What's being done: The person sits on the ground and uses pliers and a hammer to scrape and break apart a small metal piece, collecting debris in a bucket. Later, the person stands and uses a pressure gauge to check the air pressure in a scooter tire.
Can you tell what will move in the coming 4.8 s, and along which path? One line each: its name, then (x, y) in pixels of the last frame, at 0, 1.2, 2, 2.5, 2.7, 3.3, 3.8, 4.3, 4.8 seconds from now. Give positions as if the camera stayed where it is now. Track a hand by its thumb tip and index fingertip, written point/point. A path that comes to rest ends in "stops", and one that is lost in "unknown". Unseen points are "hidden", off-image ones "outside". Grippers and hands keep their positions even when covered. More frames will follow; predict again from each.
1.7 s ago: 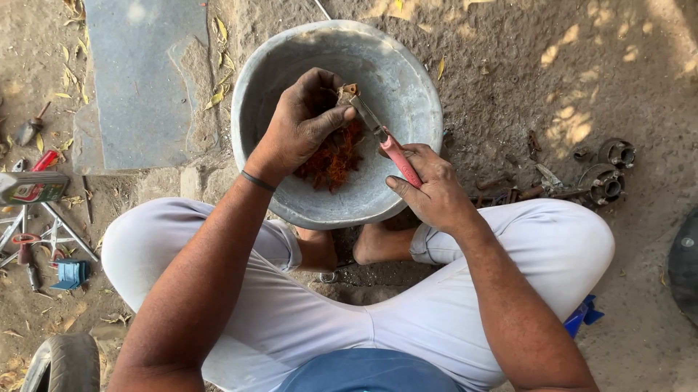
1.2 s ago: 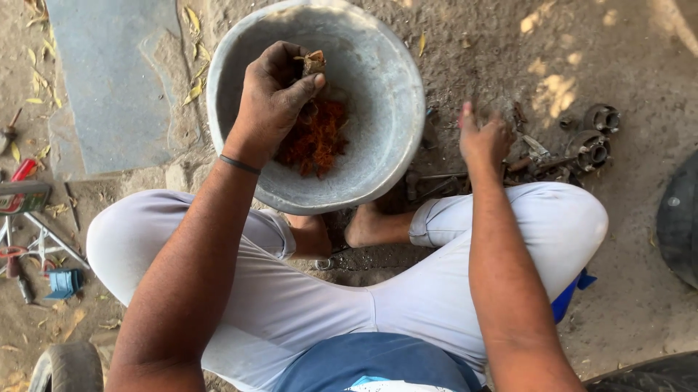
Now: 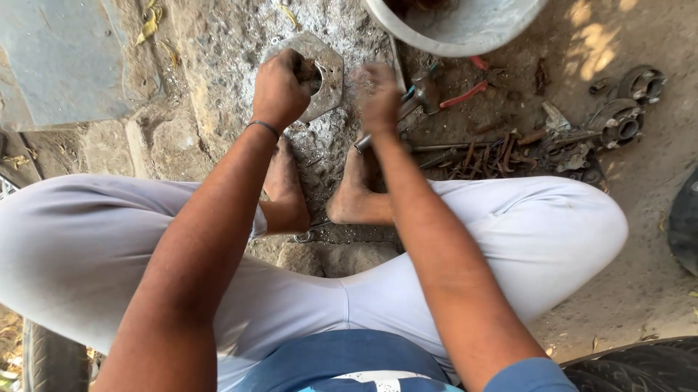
small rusty metal coil piece: (305, 72) hidden (319, 120) (321, 112) (321, 109) (308, 107) (322, 109) stops
hammer with steel handle: (401, 112) (317, 135) (394, 125) (364, 103) (376, 144) (322, 118) (323, 127) (315, 130) (320, 133)
left hand: (317, 63)/(311, 50) (318, 115)/(304, 113) (313, 114)/(310, 114) (320, 112)/(312, 108) (329, 118)/(303, 91) (309, 99)/(300, 99) (320, 109)/(309, 108) (320, 110)/(307, 110) (311, 104)/(305, 102)
right hand: (355, 39)/(365, 34) (326, 132)/(330, 143) (386, 124)/(378, 136) (373, 101)/(375, 132) (378, 128)/(367, 137) (318, 115)/(334, 130) (330, 123)/(341, 144) (316, 129)/(334, 141) (318, 134)/(337, 147)

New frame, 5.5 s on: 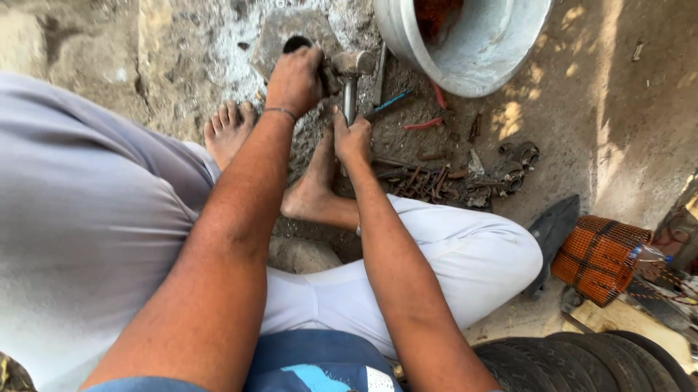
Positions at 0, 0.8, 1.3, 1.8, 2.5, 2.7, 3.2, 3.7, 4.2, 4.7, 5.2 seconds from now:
small rusty metal coil piece: (328, 74) (324, 70) (319, 70) (322, 70) (321, 68) (322, 69) (323, 71) (329, 69) (335, 66) (508, 127) (478, 178)
hammer with steel handle: (351, 93) (364, 80) (400, 64) (384, 69) (458, 79) (341, 97) (423, 71) (335, 103) (336, 132) (334, 148) (334, 148)
left hand: (327, 61)/(324, 52) (347, 73)/(316, 7) (332, 69)/(313, 28) (332, 69)/(329, 24) (330, 64)/(321, 14) (332, 72)/(321, 22) (321, 47)/(321, 44) (334, 63)/(332, 19) (342, 58)/(332, 45) (525, 134)/(501, 128) (461, 198)/(446, 182)
right hand: (331, 96)/(338, 114) (338, 86)/(341, 98) (370, 72)/(364, 91) (360, 77)/(358, 100) (404, 75)/(389, 91) (321, 99)/(332, 115) (391, 70)/(379, 97) (318, 105)/(325, 124) (323, 141)/(341, 141) (519, 139)/(504, 124) (474, 189)/(489, 160)

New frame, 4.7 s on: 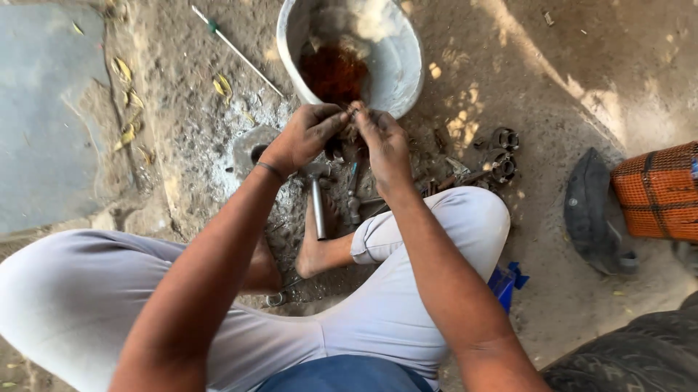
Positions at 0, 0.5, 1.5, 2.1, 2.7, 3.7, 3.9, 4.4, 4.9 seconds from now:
small rusty metal coil piece: (351, 113) (344, 148) (325, 135) (321, 148) (295, 108) (294, 116) (284, 122) (297, 117) (284, 130)
red-handled pliers: (394, 146) (394, 146) (394, 146) (394, 146) (394, 146) (547, 121) (485, 98) (397, 138) (335, 155)
left hand: (349, 110)/(351, 116) (338, 164)/(334, 162) (316, 129)/(317, 147) (322, 137)/(324, 146) (283, 90)/(301, 108) (287, 115)/(316, 104) (272, 104)/(310, 109) (286, 100)/(309, 108) (288, 123)/(295, 134)
right hand: (363, 116)/(357, 114) (341, 154)/(339, 134) (317, 145)/(331, 136) (326, 161)/(337, 150) (374, 140)/(377, 149) (515, 150)/(504, 155) (460, 139)/(462, 131) (391, 165)/(386, 127) (340, 185)/(336, 159)

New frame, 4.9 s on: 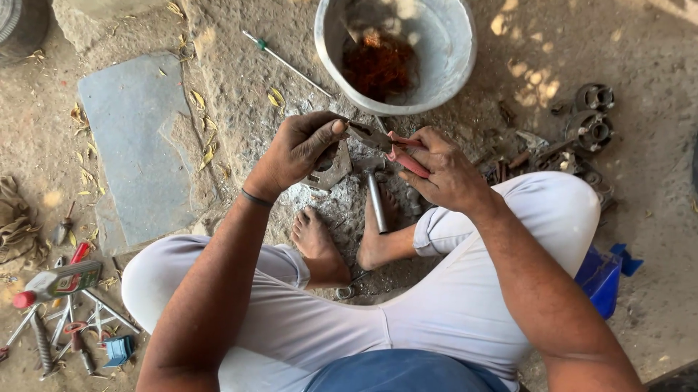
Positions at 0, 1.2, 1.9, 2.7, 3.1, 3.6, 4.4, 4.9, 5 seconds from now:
small rusty metal coil piece: (336, 133) (308, 112) (343, 101) (348, 122) (338, 104) (354, 123) (338, 117) (340, 108) (343, 104)
red-handled pliers: (393, 146) (400, 143) (472, 97) (385, 139) (419, 111) (393, 124) (408, 126) (397, 174) (399, 174)
left hand: (338, 125)/(347, 134) (267, 86)/(321, 101) (329, 113)/(346, 88) (352, 134)/(353, 106) (317, 100)/(345, 85) (354, 134)/(359, 115) (358, 127)/(347, 94) (325, 126)/(340, 84) (331, 121)/(341, 82)
right hand: (399, 179)/(392, 152) (403, 151)/(403, 148) (450, 122)/(450, 107) (396, 159)/(399, 150) (413, 142)/(417, 117) (396, 158)/(395, 140) (402, 159)/(409, 155) (410, 195)/(421, 190) (412, 195)/(422, 189)

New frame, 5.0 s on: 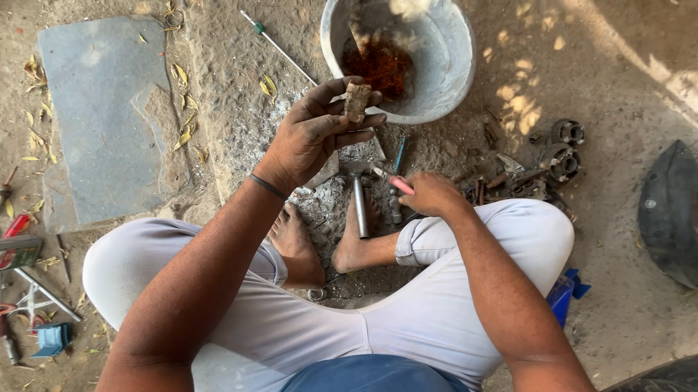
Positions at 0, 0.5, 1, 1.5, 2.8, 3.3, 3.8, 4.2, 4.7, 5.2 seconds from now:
small rusty metal coil piece: (357, 102) (377, 129) (382, 137) (378, 135) (384, 148) (366, 131) (378, 138) (373, 134) (386, 147) (382, 147)
left hand: (343, 118)/(356, 80) (371, 148)/(377, 100) (369, 142)/(380, 113) (378, 146)/(375, 120) (374, 145)/(378, 135) (352, 125)/(373, 123) (371, 141)/(384, 136) (363, 136)/(377, 127) (378, 152)/(387, 141) (374, 146)/(385, 144)
right hand: (400, 202)/(411, 197) (381, 152)/(390, 138) (384, 157)/(397, 155) (381, 160)/(387, 156) (389, 168)/(392, 165) (398, 162)/(397, 166) (382, 156)/(389, 159) (396, 156)/(396, 148) (394, 160)/(399, 161) (400, 153)/(402, 144)

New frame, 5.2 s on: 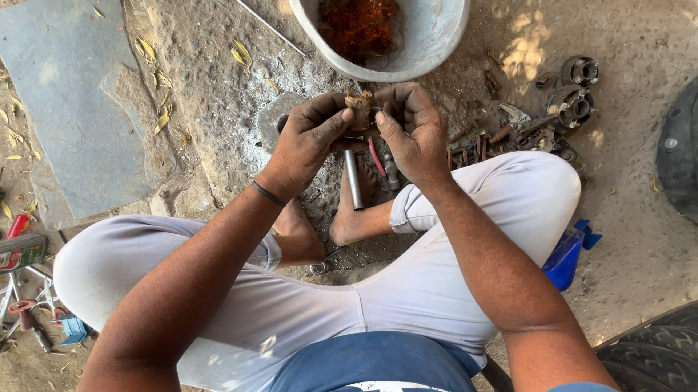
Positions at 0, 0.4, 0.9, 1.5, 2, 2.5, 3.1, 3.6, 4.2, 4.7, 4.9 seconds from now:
small rusty metal coil piece: (359, 110) (366, 110) (369, 113) (379, 103) (365, 115) (371, 112) (370, 115) (371, 116) (380, 116) (389, 95) (381, 98)
left hand: (348, 109)/(362, 106) (357, 120)/(366, 110) (358, 118)/(354, 106) (361, 123)/(350, 119) (363, 130)/(350, 103) (364, 119)/(350, 108) (354, 114)/(344, 106) (355, 118)/(347, 105) (361, 128)/(353, 106) (351, 108)/(347, 94) (337, 97)/(349, 102)
right hand: (380, 114)/(382, 103) (367, 123)/(368, 105) (366, 127)/(371, 110) (382, 115)/(395, 106) (382, 127)/(381, 109) (379, 128)/(380, 111) (379, 127)/(380, 111) (375, 134)/(378, 116) (382, 120)/(383, 109) (398, 108)/(404, 90) (390, 109)/(394, 93)

